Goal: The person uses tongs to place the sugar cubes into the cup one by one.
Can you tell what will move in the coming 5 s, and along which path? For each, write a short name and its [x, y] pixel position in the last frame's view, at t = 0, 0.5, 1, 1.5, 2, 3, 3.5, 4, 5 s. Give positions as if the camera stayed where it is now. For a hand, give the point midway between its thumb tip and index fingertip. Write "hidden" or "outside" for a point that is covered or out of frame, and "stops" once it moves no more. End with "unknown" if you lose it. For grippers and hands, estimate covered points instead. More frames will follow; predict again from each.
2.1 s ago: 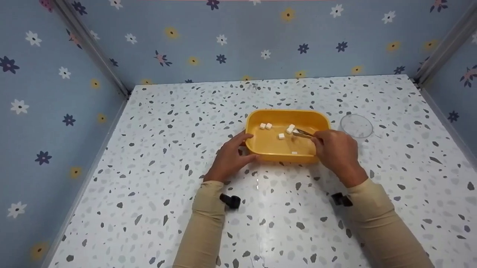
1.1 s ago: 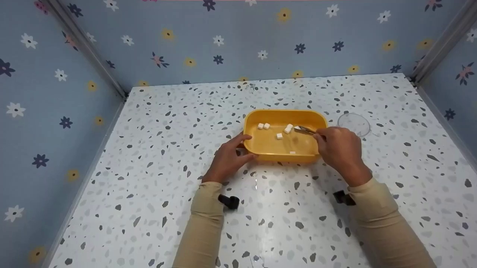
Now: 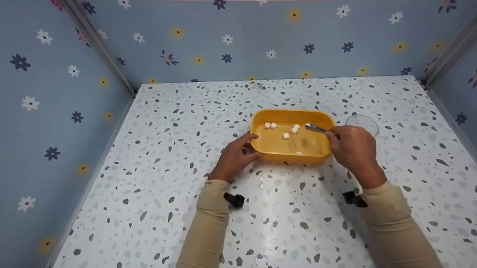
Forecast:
metal tongs: [316, 129] [320, 128] [326, 126] [334, 125] [346, 121] [364, 121] [366, 124] [365, 130] [364, 133]
white sugar cube: [308, 125] [311, 124] [317, 122] [324, 121] [336, 116] hidden hidden hidden hidden
right hand: [322, 128] [327, 127] [332, 125] [340, 124] [354, 121] [373, 121] [373, 126] [372, 129] [374, 136]

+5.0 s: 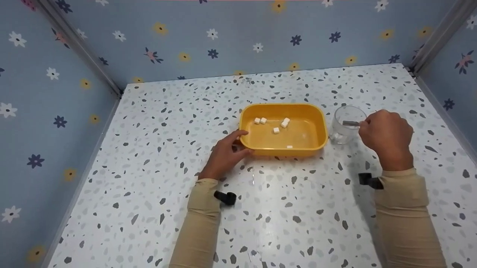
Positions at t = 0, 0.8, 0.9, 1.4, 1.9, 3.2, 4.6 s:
metal tongs: [353, 124] [349, 120] [349, 118] [349, 115] [344, 111] [309, 122] [287, 134]
right hand: [363, 127] [358, 125] [358, 125] [357, 121] [351, 114] [312, 121] [288, 132]

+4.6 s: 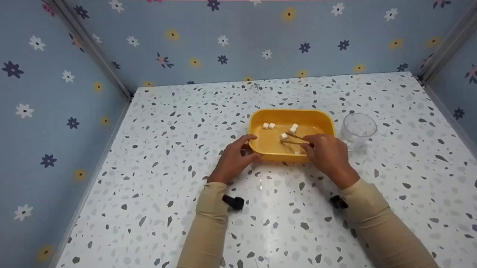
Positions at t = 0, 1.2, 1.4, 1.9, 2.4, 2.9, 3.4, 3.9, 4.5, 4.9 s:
metal tongs: [296, 140] [295, 139] [296, 140] [297, 139] [301, 135] [304, 133] [307, 130] [313, 128] [321, 125] [328, 123]
white sugar cube: [284, 136] [284, 137] [284, 138] [286, 136] [291, 132] [293, 130] [297, 128] [303, 125] [311, 122] [318, 120]
right hand: [296, 138] [297, 139] [298, 138] [298, 138] [304, 134] [308, 132] [312, 130] [319, 126] [327, 123] [334, 123]

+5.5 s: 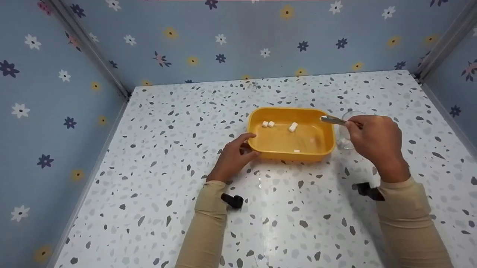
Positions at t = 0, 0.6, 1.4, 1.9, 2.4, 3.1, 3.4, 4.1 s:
metal tongs: [334, 121] [346, 118] [363, 117] [359, 125] [358, 128] [358, 128] [357, 127] [358, 123]
white sugar cube: [323, 118] [335, 116] hidden hidden hidden hidden hidden hidden
right hand: [342, 119] [355, 117] [373, 116] [367, 122] stops

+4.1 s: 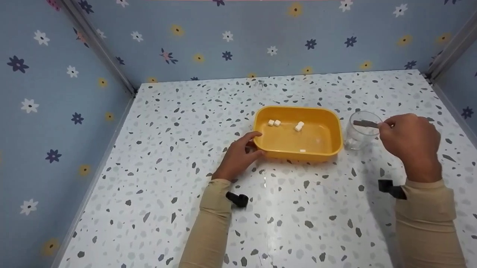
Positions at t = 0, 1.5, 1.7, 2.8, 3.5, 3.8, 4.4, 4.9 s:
metal tongs: [367, 124] [322, 126] [318, 126] [307, 133] [305, 134] stops
right hand: [374, 123] [328, 125] [323, 126] [311, 135] [307, 134] stops

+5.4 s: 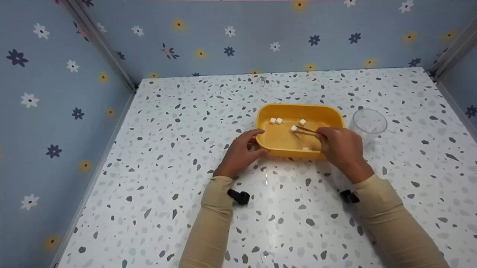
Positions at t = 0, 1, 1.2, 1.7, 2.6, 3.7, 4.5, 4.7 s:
metal tongs: [306, 131] [311, 129] [312, 128] [315, 126] [319, 122] [339, 113] [358, 109] [361, 108]
white sugar cube: [294, 128] [300, 126] [301, 125] [304, 122] [308, 118] [326, 108] [346, 104] [349, 103]
right hand: [311, 130] [317, 127] [318, 126] [321, 124] [327, 120] [347, 113] [367, 108] [371, 107]

